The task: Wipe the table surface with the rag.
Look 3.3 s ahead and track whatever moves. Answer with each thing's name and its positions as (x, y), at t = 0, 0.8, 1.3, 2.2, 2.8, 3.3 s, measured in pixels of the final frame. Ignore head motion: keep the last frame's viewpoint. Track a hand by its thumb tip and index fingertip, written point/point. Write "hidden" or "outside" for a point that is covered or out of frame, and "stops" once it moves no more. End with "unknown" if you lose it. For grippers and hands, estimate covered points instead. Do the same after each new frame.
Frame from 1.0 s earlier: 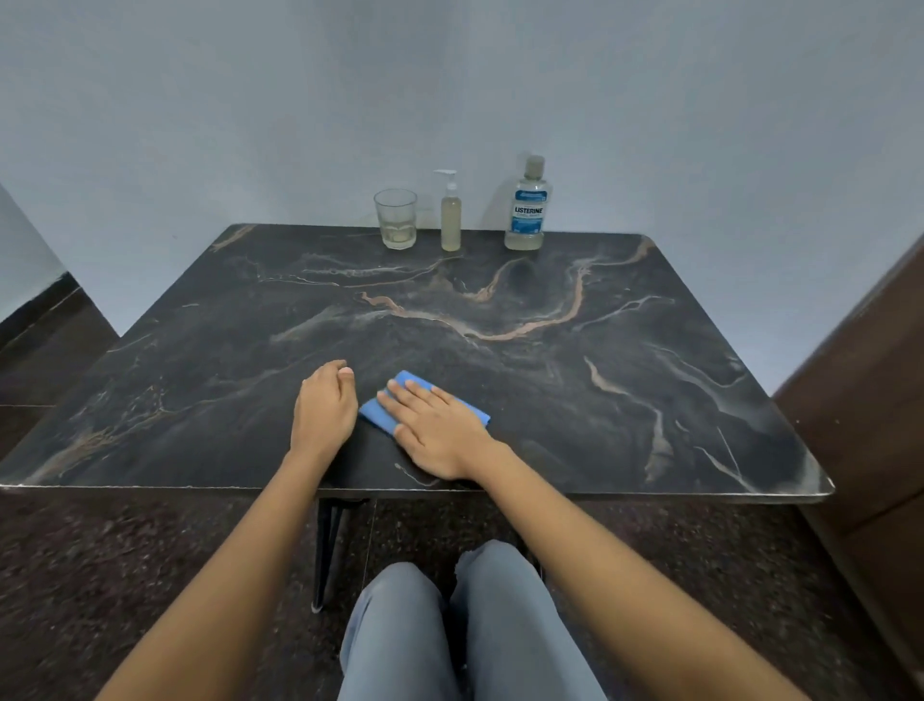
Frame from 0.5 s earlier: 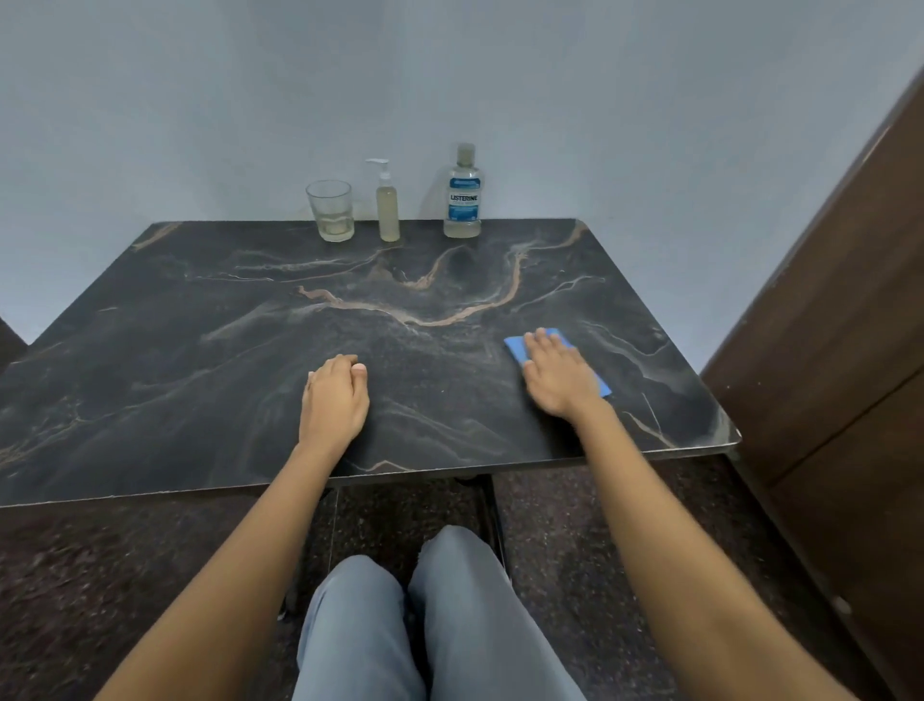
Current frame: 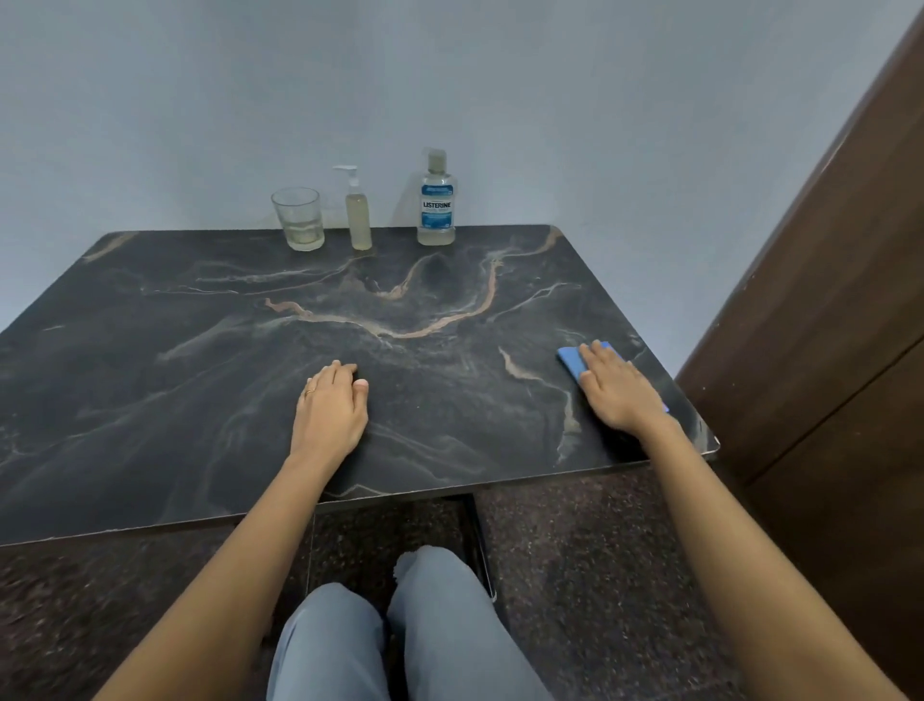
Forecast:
blue rag: (606, 376) (381, 307) (259, 409) (188, 318) (171, 210) (167, 241)
left hand: (353, 379)/(347, 367) (209, 347)/(216, 365) (149, 379)/(161, 383) (112, 366)/(132, 382) (153, 294)/(149, 297) (152, 294)/(148, 294)
right hand: (587, 366)/(585, 341) (351, 310)/(354, 289) (221, 444)/(212, 403) (189, 298)/(177, 296) (202, 204)/(192, 208) (180, 251)/(194, 258)

